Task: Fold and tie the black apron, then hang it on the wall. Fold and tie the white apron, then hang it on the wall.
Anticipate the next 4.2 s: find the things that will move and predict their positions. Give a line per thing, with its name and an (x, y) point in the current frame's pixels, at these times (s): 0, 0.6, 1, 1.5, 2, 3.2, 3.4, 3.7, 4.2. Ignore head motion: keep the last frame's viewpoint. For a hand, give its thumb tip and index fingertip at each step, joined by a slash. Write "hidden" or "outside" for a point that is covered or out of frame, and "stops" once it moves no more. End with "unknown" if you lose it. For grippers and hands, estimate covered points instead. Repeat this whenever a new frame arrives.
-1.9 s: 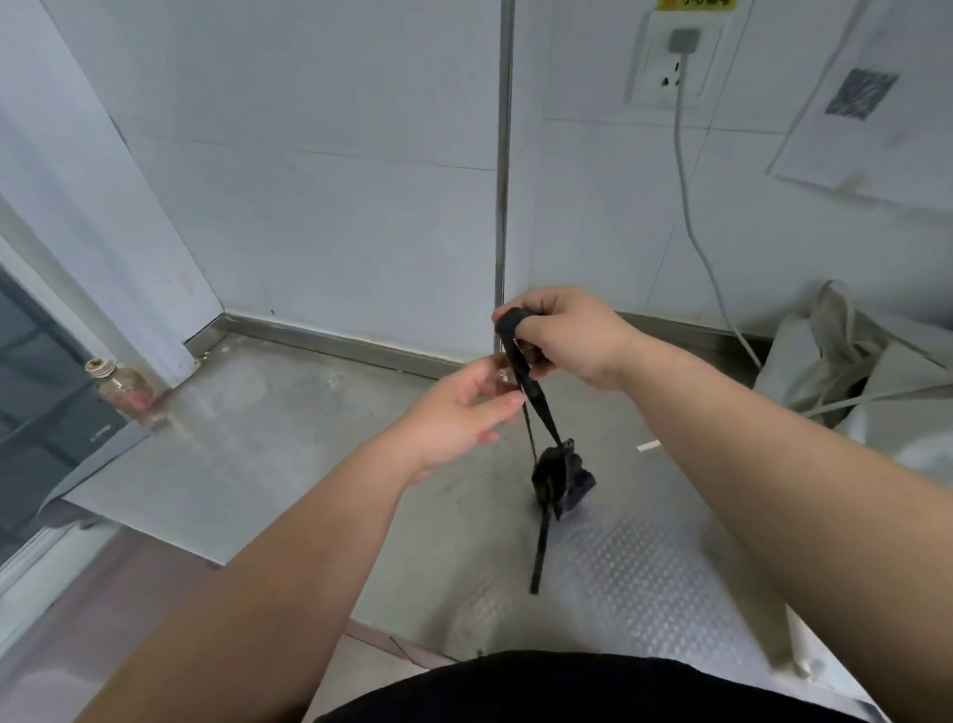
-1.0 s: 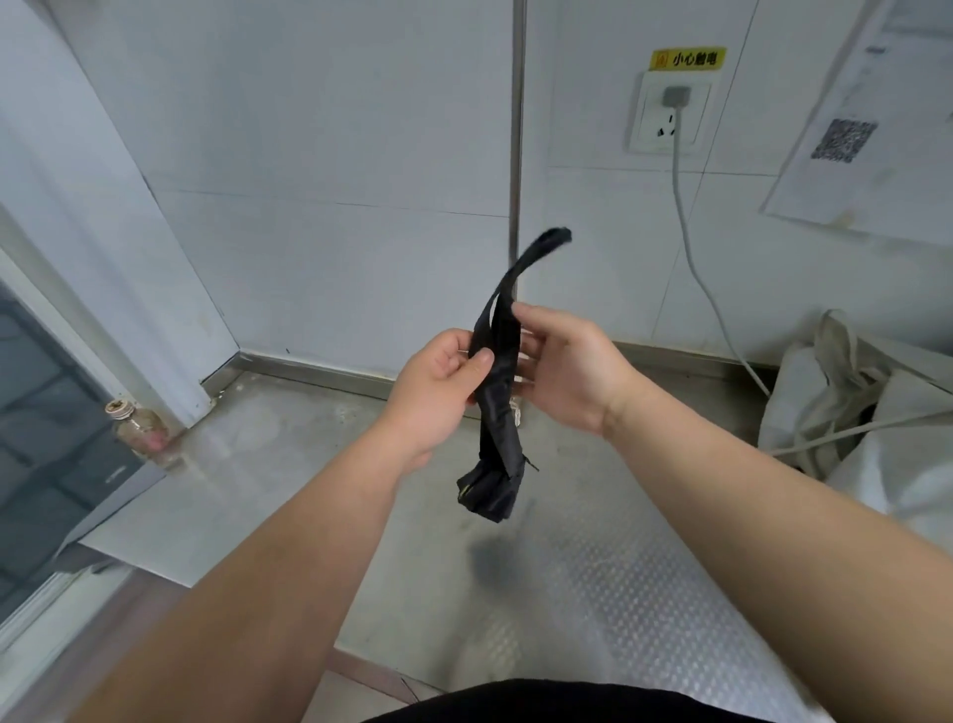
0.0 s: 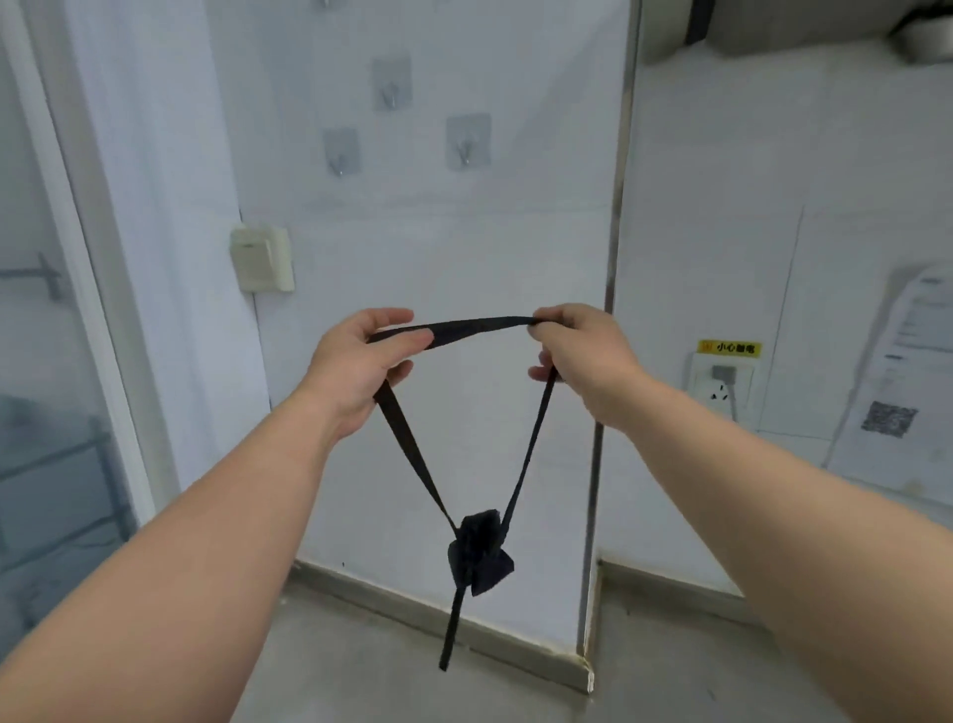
black apron: (479, 549) (448, 425) (470, 383) (498, 436) (467, 430) stops
left hand: (430, 329)/(419, 314) (385, 160)/(379, 140) (414, 143)/(434, 135) (450, 232)/(454, 242) (449, 307)/(459, 298) outside outside outside outside
right hand: (533, 321)/(524, 317) (479, 151)/(494, 147) (498, 122)/(497, 129) (461, 234)/(475, 226) (513, 349)/(520, 357) outside outside outside outside

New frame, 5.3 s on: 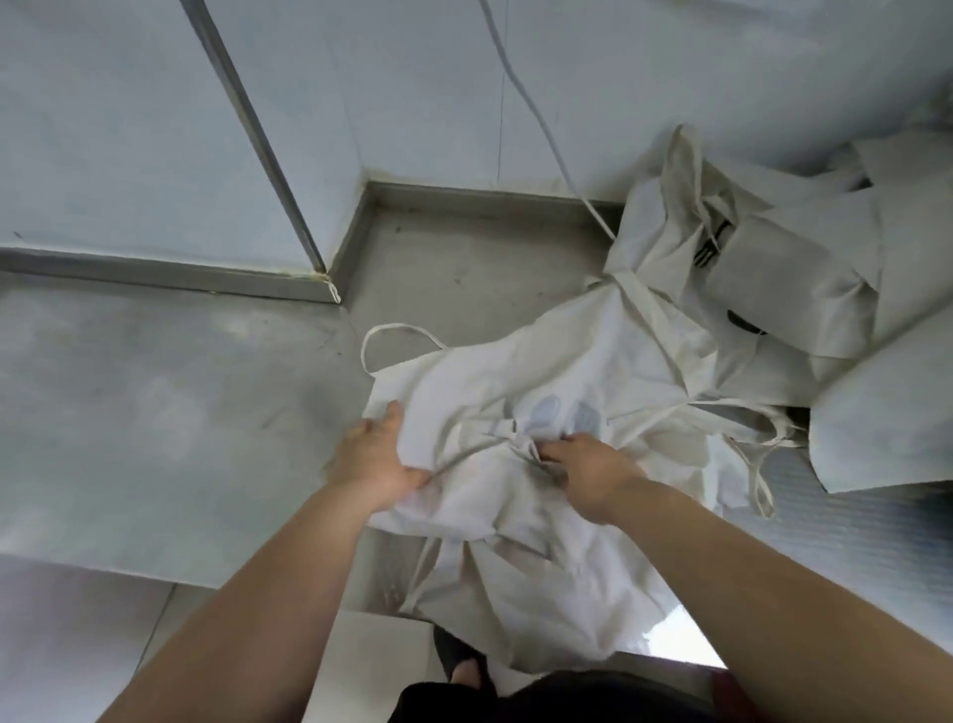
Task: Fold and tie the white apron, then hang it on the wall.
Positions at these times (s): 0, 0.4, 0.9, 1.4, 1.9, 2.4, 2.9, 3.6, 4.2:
white apron with utensil print: (529, 477) (529, 466) (539, 486) (533, 473) (542, 479) (514, 688) outside outside outside
left hand: (429, 468)/(392, 399) (393, 425)/(386, 417) (519, 431)/(502, 348) (547, 342)/(514, 325) (557, 341)/(557, 331) outside outside outside outside
right hand: (555, 473)/(524, 447) (566, 402)/(569, 429) (588, 461)/(646, 411) (623, 382)/(676, 342) (643, 357)/(652, 353) (609, 603)/(647, 477) outside outside outside

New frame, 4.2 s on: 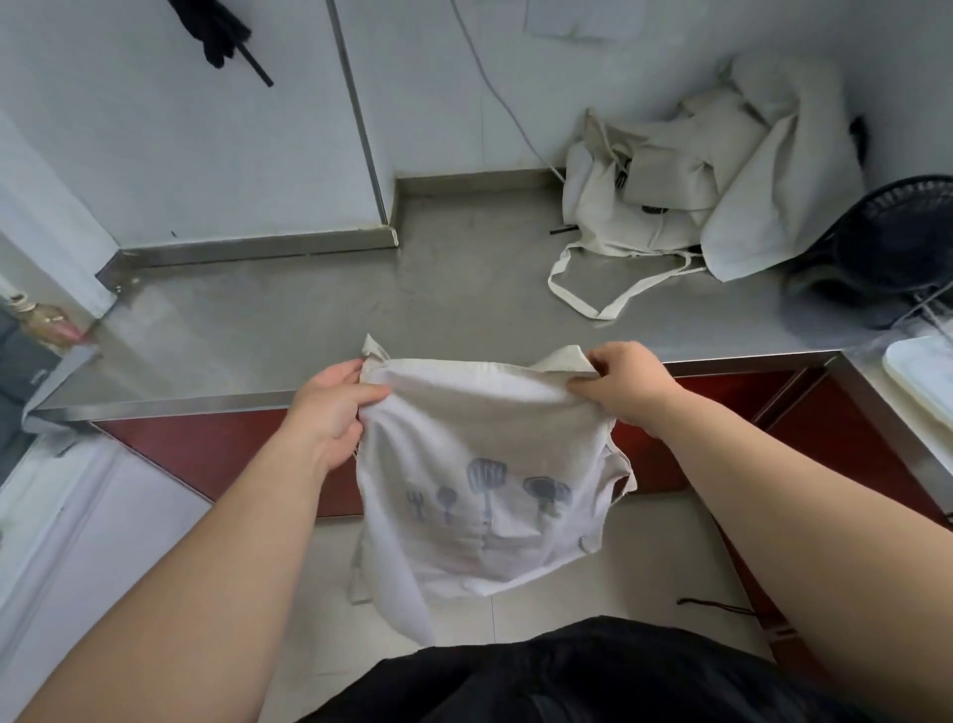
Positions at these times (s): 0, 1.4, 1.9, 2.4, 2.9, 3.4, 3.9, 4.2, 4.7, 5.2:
white apron with utensil print: (484, 484) (566, 318) (530, 264) (501, 249) (502, 299) (498, 295) (496, 287) (501, 283) (503, 276) (509, 288)
left hand: (388, 398)/(388, 368) (446, 162)/(435, 162) (441, 125)/(440, 122) (443, 163)/(440, 154) (444, 264)/(439, 263) (423, 267)/(423, 264) (437, 265)/(445, 257) (436, 266)/(445, 258) (443, 243)/(445, 246) (489, 284)/(489, 271)
right hand: (573, 378)/(581, 386) (653, 141)/(643, 127) (584, 113)/(576, 105) (517, 143)/(529, 118) (471, 282)/(470, 260) (487, 263)/(472, 254) (484, 253)/(489, 256) (502, 230)/(510, 238) (498, 227)/(492, 233) (534, 276)/(524, 264)

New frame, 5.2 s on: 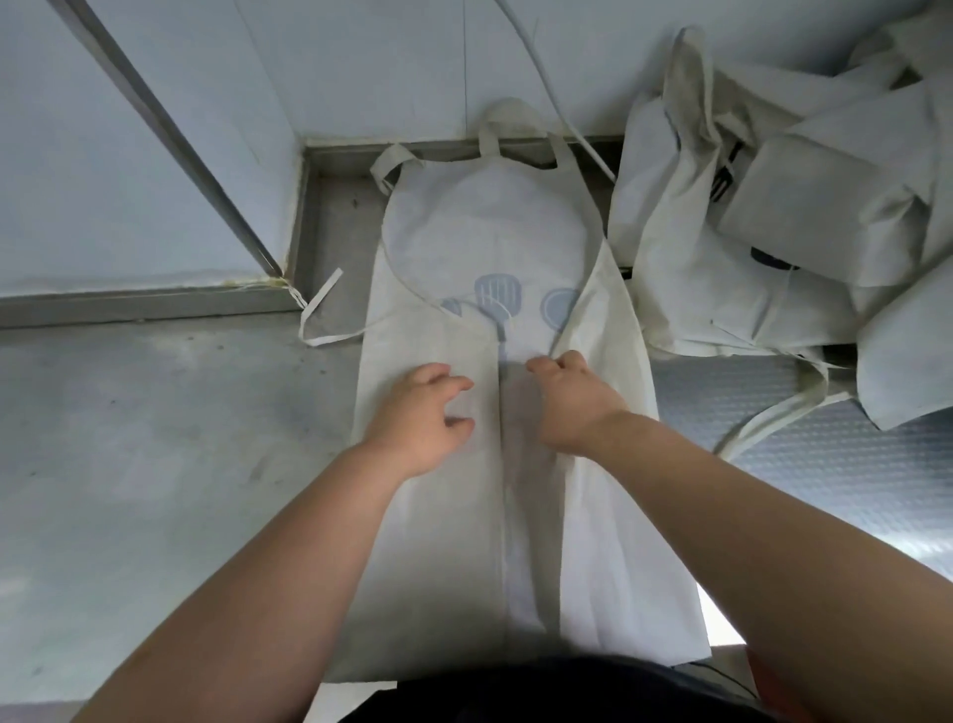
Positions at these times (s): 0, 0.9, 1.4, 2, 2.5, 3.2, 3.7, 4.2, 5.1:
white apron with utensil print: (506, 425) (507, 417) (505, 424) (524, 438) (530, 450) (491, 422) (489, 434) (509, 451) (483, 354)
left hand: (470, 417)/(471, 377) (538, 393)/(547, 391) (392, 339)/(373, 303) (540, 463)/(501, 442) (496, 491)/(492, 494) (484, 399)/(444, 352) (439, 487)/(409, 430) (447, 499)/(426, 448) (445, 288)/(445, 283)
right hand: (553, 413)/(534, 366) (543, 332)/(545, 357) (521, 348)/(535, 334) (617, 468)/(642, 452) (634, 496)/(636, 449) (597, 402)/(605, 363) (525, 480)/(542, 408) (558, 470)/(570, 475) (473, 263)/(481, 266)

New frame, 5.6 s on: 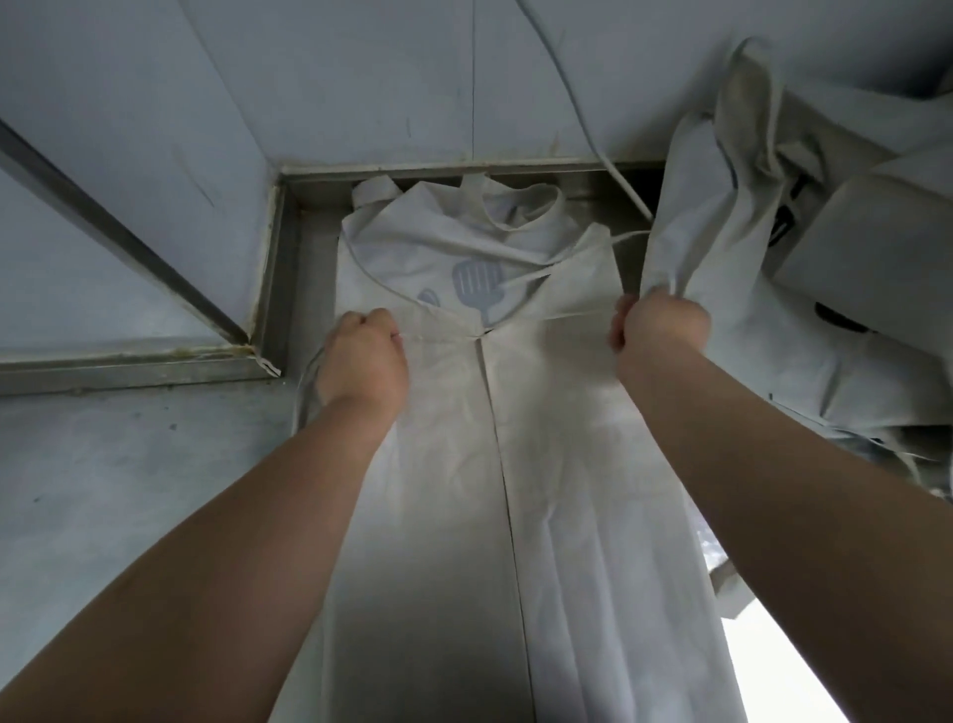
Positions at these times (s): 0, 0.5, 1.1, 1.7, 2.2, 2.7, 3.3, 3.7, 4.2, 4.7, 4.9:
white apron with utensil print: (499, 455) (501, 459) (509, 501) (529, 568) (512, 528) (514, 552) (521, 570) (518, 553) (516, 547) (502, 489) (504, 494)
left hand: (390, 330)/(387, 329) (374, 326)/(375, 310) (411, 434)/(408, 408) (441, 650)/(402, 576) (446, 624)/(435, 570) outside outside outside outside (453, 691)/(437, 667) (471, 704)/(497, 659)
right hand: (641, 295)/(626, 304) (544, 326)/(552, 290) (529, 439)/(530, 430) (569, 625)/(590, 526) (556, 591)/(557, 539) outside/(540, 718) outside outside/(557, 716) outside (602, 678)/(598, 669) (597, 679)/(600, 667)

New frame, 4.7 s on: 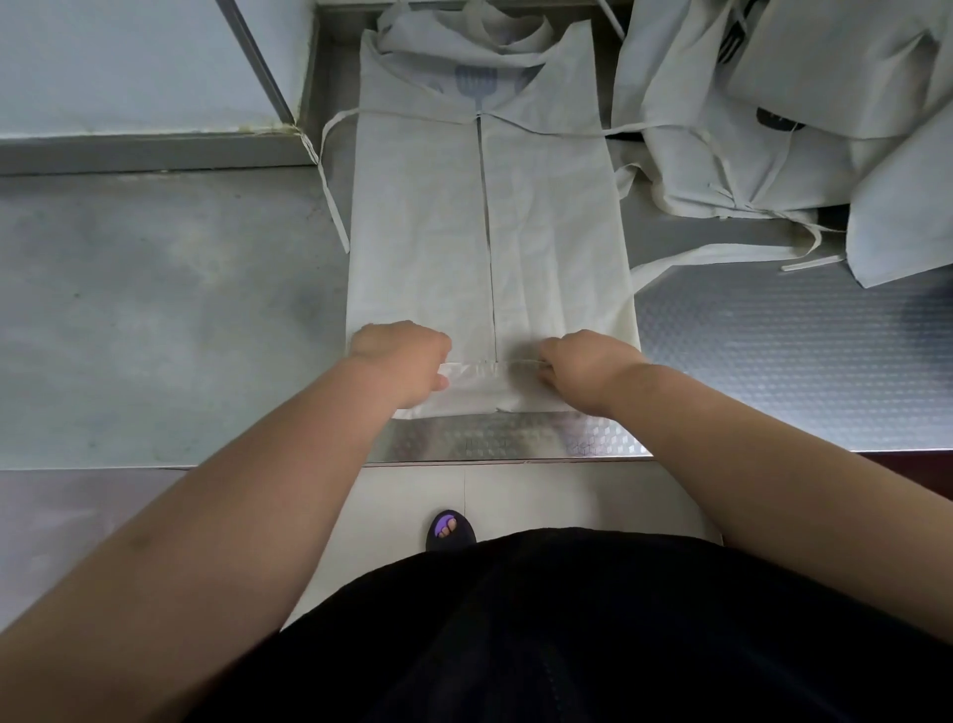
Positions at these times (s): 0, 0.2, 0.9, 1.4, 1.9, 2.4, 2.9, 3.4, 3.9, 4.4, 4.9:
white apron with utensil print: (485, 224) (486, 225) (492, 224) (490, 226) (483, 229) (479, 226) (475, 213) (482, 199) (487, 195) (487, 197) (485, 185)
left hand: (444, 364)/(433, 356) (456, 361)/(477, 346) (499, 381)/(468, 380) (453, 403)/(476, 380) (410, 413)/(387, 358) (355, 377)/(363, 358) (454, 430)/(450, 368) (384, 337)/(381, 338) (357, 317)/(346, 346) (368, 349)/(417, 312) (419, 345)/(429, 316)
right hand: (552, 362)/(552, 368) (549, 364)/(553, 367) (654, 368)/(648, 353) (505, 380)/(502, 388) (497, 383)/(497, 376) (493, 386)/(495, 374) (504, 378)/(516, 383) (560, 325)/(582, 334) (586, 317)/(608, 320) (598, 315)/(565, 300) (559, 305)/(569, 316)

